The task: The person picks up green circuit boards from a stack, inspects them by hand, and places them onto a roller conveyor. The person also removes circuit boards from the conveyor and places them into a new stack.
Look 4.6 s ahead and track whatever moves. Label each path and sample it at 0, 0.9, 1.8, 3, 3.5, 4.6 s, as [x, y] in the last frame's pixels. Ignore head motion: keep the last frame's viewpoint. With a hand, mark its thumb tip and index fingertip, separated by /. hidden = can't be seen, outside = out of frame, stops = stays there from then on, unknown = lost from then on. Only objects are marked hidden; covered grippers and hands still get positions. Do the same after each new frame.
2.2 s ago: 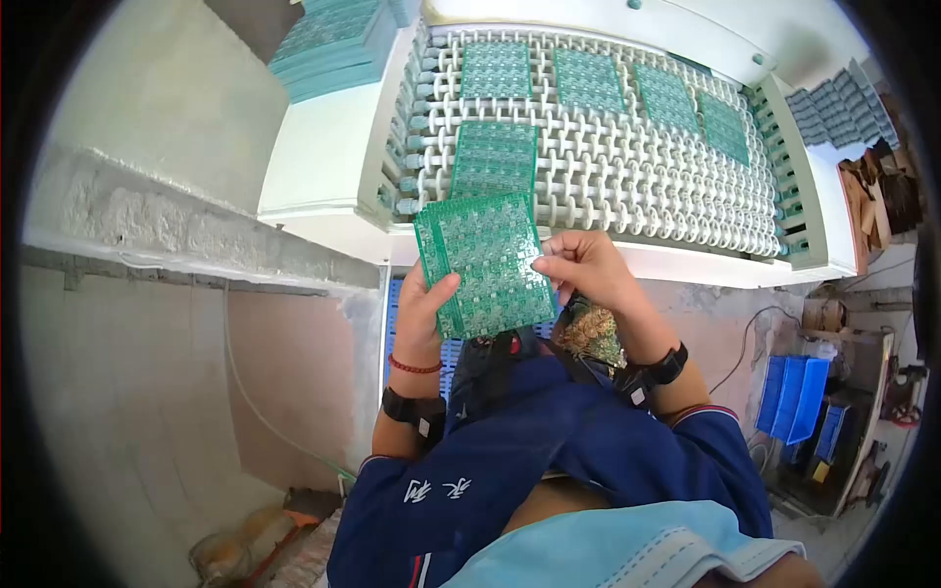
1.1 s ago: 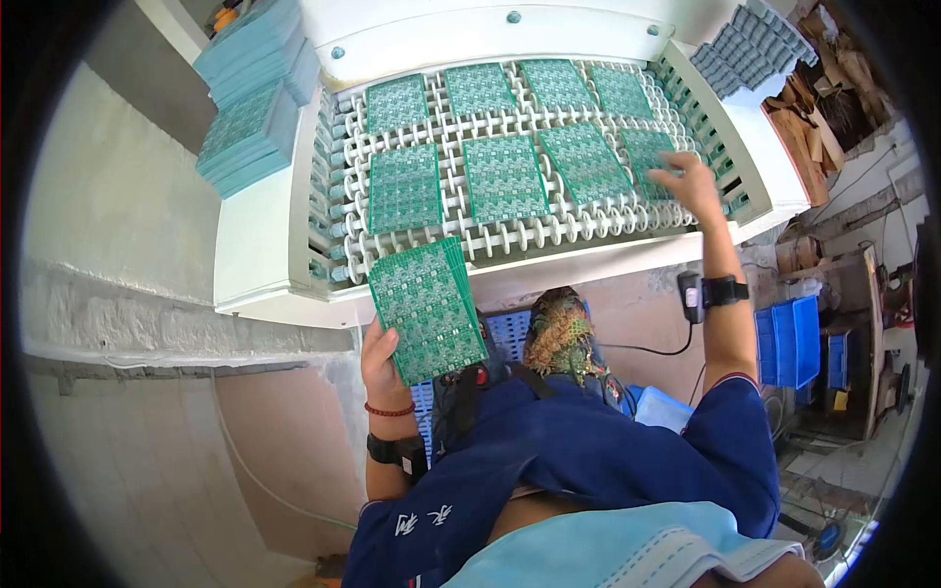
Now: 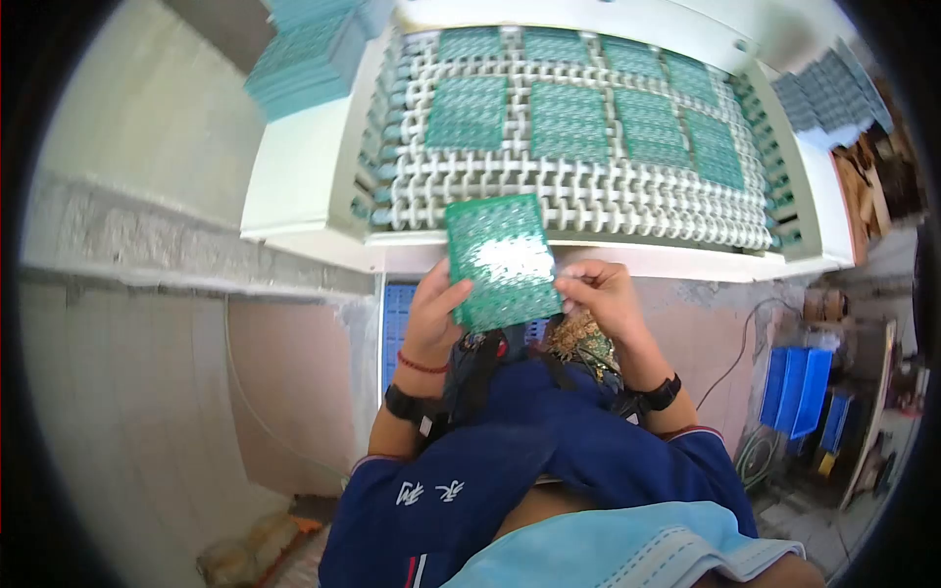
bunch of green circuit boards: [501, 262] [495, 252] [491, 181] [447, 60] stops
green circuit board: hidden hidden [598, 182] [602, 148] [555, 56] [555, 56]
green circuit board: hidden hidden [715, 204] [649, 61] stops
green circuit board: hidden hidden hidden [752, 257] [750, 247] [510, 197]
bunch of green circuit boards: hidden hidden hidden hidden [293, 52] [310, 202]
left hand: [470, 281]/[479, 245] [483, 269]/[486, 240] [480, 200]/[453, 165] [595, 166]/[585, 119] [340, 52]/[314, 47] [298, 265]/[287, 238]
right hand: [560, 281]/[557, 281] [558, 271]/[559, 273] [712, 213]/[711, 219] [767, 288]/[760, 279] [761, 279]/[754, 277] [555, 214]/[551, 214]

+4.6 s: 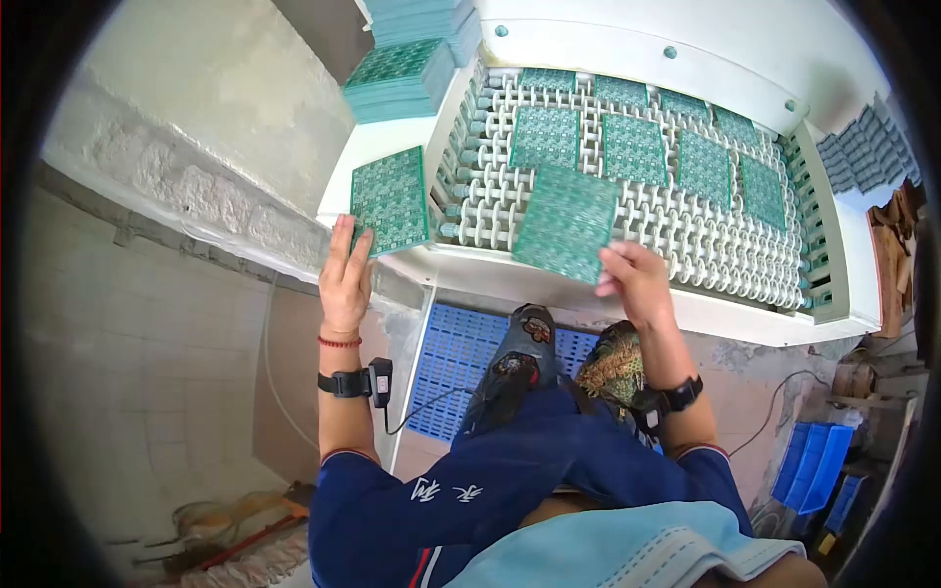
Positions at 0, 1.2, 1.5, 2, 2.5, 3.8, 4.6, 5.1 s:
green circuit board: [566, 223] [554, 89] stops
bunch of green circuit boards: [390, 201] [470, 222] [547, 239] [541, 254] [516, 256] [547, 267] [522, 266] [522, 211]
green circuit board: hidden hidden hidden hidden [618, 188] [621, 133] stops
green circuit board: hidden hidden hidden hidden hidden [737, 188] [755, 163] [755, 163]
left hand: [367, 255]/[364, 227] [431, 249]/[457, 244] [511, 258]/[536, 254] [521, 264]/[539, 241] [498, 269]/[514, 243] [500, 271]/[527, 253] [520, 263]/[534, 250] [524, 203]/[509, 187]
right hand: [603, 250]/[600, 250] [550, 266]/[542, 251] [600, 262]/[598, 258] [589, 274]/[590, 270] [652, 205]/[668, 206] [765, 212]/[761, 216] [593, 284]/[594, 285] [657, 235]/[657, 248]

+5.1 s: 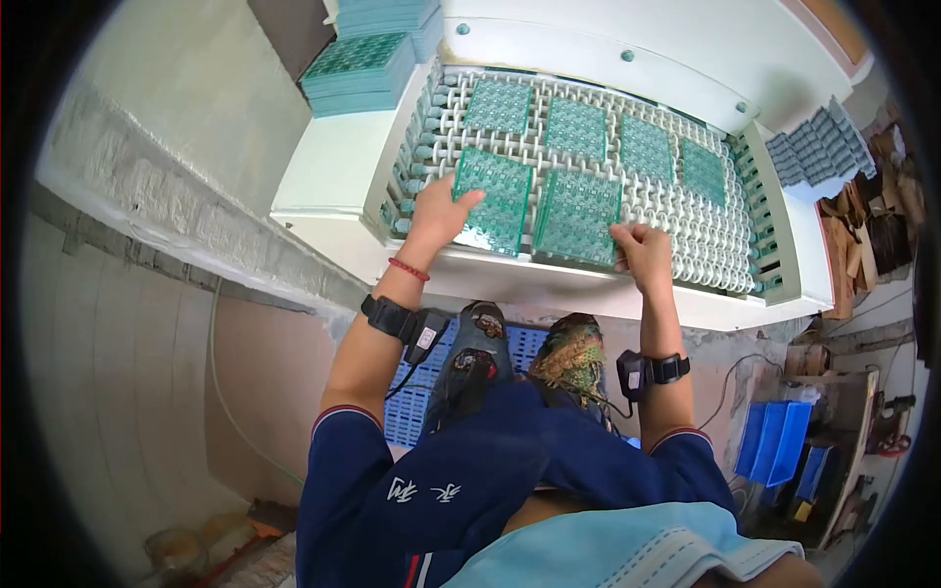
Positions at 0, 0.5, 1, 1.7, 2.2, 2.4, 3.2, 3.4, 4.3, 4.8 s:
bunch of green circuit boards: [490, 201] [498, 190] [500, 99] stops
green circuit board: [578, 218] [591, 204] [592, 189] [572, 99] stops
green circuit board: hidden [654, 222] [658, 207] [634, 113] stops
green circuit board: hidden [712, 231] [689, 134] stops
green circuit board: hidden hidden hidden [700, 217] [717, 249] [726, 259] [704, 255] [638, 238] [467, 178] [473, 150]
stack of green circuit boards: hidden hidden hidden [367, 47] [365, 54] [358, 60] [330, 100] [317, 176] [324, 183] [331, 193]
left hand: [483, 197]/[467, 182] [512, 216]/[494, 179] [598, 232]/[605, 194] [541, 124]/[531, 79] [382, 80]/[372, 59] [356, 87]/[343, 60] [296, 123]/[304, 123] [277, 208]/[293, 208] [299, 234]/[281, 228] [359, 243]/[311, 224]
right hand: [613, 226]/[612, 239] [732, 242]/[731, 252] [648, 221]/[681, 204] [690, 243]/[712, 227] [705, 273]/[729, 256] [713, 285]/[736, 269] [693, 290]/[714, 268] [629, 271]/[652, 240] [412, 200]/[435, 177] [376, 164]/[388, 176]

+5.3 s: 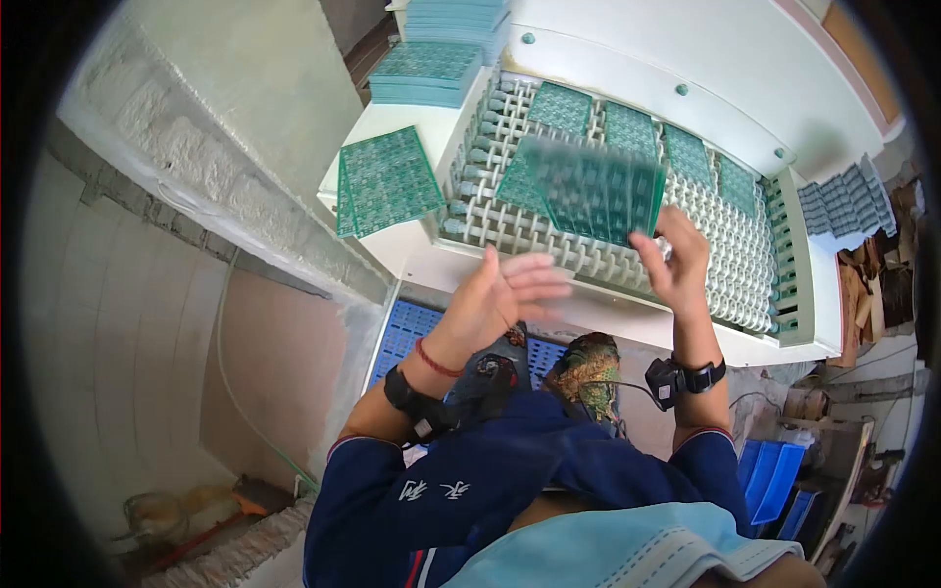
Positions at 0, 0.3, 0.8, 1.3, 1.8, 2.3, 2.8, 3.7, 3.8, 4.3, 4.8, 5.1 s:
bunch of green circuit boards: [595, 191] [582, 288] [537, 254] [556, 258] [550, 262] [557, 273] [538, 282] [540, 264] [532, 269] [535, 314] [585, 283] [589, 282]
green circuit board: hidden hidden [577, 235] [633, 126] stops
green circuit board: hidden hidden hidden hidden [698, 207] [699, 196] [701, 181] [704, 159] stops
green circuit board: hidden hidden hidden hidden hidden [772, 227] [763, 197] stops
green circuit board: hidden hidden hidden hidden hidden hidden hidden hidden [548, 254] [562, 126] stops
green circuit board: hidden hidden hidden hidden hidden hidden hidden hidden hidden [594, 195] [663, 185] [663, 185]
green circuit board: hidden hidden hidden hidden hidden hidden hidden hidden hidden hidden [632, 253] [699, 227]
left hand: [487, 246]/[553, 257] [534, 257]/[569, 256] [519, 246]/[529, 223] [529, 260]/[534, 236] [528, 264]/[532, 240] [525, 276]/[534, 250] [501, 285]/[516, 258] [512, 271]/[518, 242] [508, 270]/[516, 243] [498, 306]/[522, 282] [574, 270]/[579, 244] [548, 270]/[570, 252]
right hand: [635, 239]/[639, 218] [641, 279]/[637, 260] [609, 243]/[608, 255] [607, 251]/[608, 259] [728, 218]/[725, 226] [721, 222]/[733, 216] [658, 190]/[679, 179] [586, 261]/[590, 274] [586, 259]/[588, 270] [621, 205]/[616, 213] [655, 268]/[648, 274] [724, 246]/[724, 252]

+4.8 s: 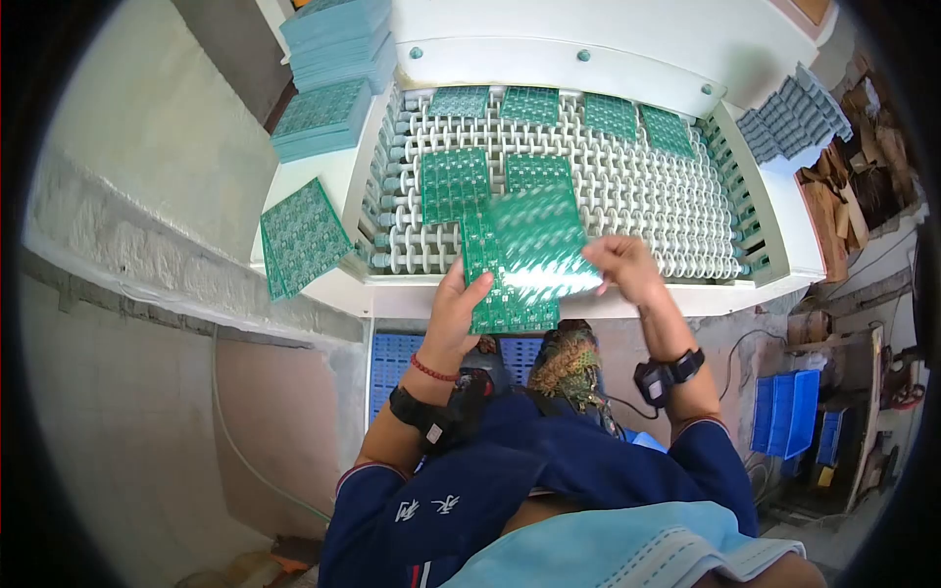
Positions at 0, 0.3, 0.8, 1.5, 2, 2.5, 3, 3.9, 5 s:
stack of green circuit boards: [303, 238] [303, 238] [303, 238] [303, 238] [303, 238] [303, 238] [303, 238] [300, 240] [482, 284]
bunch of green circuit boards: [503, 287] [509, 284] [505, 280] [487, 274] [463, 245] [471, 216] [471, 138] stops
green circuit board: [543, 244] [629, 191] [615, 163] stops
green circuit board: hidden hidden hidden hidden [580, 240] [610, 148] stops
green circuit board: hidden hidden hidden hidden hidden [698, 240] [693, 215] [671, 146] [671, 146]
green circuit board: hidden hidden hidden hidden hidden hidden [686, 245] [293, 240] [502, 283]
left hand: [492, 276]/[494, 247] [464, 283]/[487, 257] [466, 286]/[482, 257] [463, 279]/[462, 252] [470, 253]/[445, 217] [491, 258]/[475, 218] [466, 279]/[450, 240] [264, 280]/[288, 270] [453, 307]/[464, 271]
right hand: [585, 248]/[581, 255] [665, 201]/[668, 208] [625, 244]/[625, 247] [538, 277]/[539, 285] [622, 246]/[625, 258] [725, 247]/[728, 257] [715, 270]/[707, 264] [331, 223]/[346, 228] [527, 294]/[540, 302]

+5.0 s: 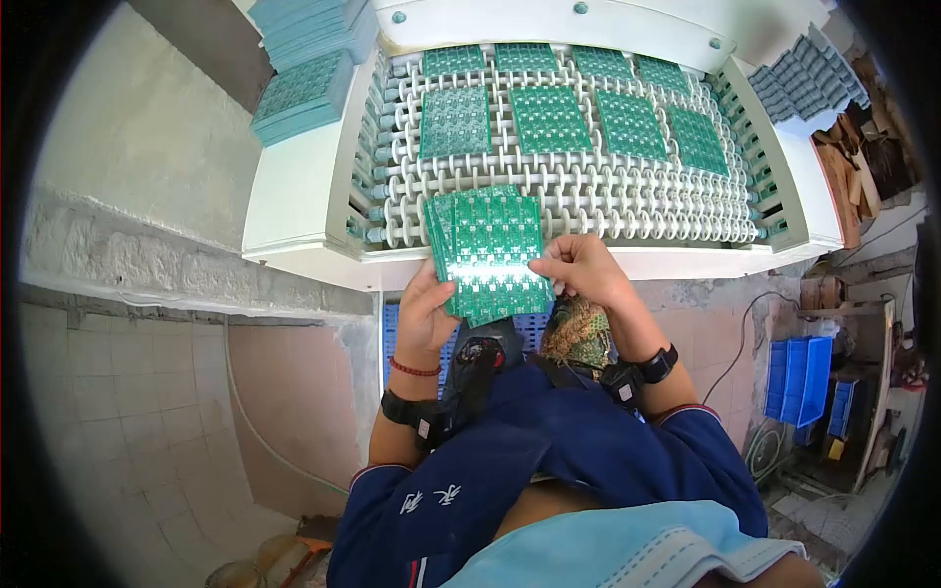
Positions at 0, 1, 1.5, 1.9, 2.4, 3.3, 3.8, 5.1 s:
stack of green circuit boards: [482, 256] [412, 281] [475, 255] [472, 266] [467, 268] [469, 263] [478, 242] [461, 185]
green circuit board: [501, 256] [534, 193] [553, 161] [553, 161] [561, 150] [568, 112] stops
green circuit board: hidden hidden [555, 209] [648, 168] [652, 140] stops
green circuit board: hidden hidden hidden hidden hidden [707, 150] [702, 129] [702, 129]
green circuit board: hidden hidden hidden hidden hidden hidden [518, 239] [562, 186]
left hand: [452, 283]/[462, 242] [387, 323]/[387, 279] [452, 279]/[456, 244] [438, 291]/[448, 254] [438, 298]/[439, 260] [419, 269]/[445, 250] [444, 241]/[455, 227] [464, 206]/[447, 176]
right hand: [532, 264]/[547, 272] [581, 190]/[581, 197] [613, 221]/[608, 224] [668, 198]/[679, 193] [570, 191]/[578, 172] [726, 179]/[734, 178] [563, 241]/[564, 250] [687, 204]/[692, 209]

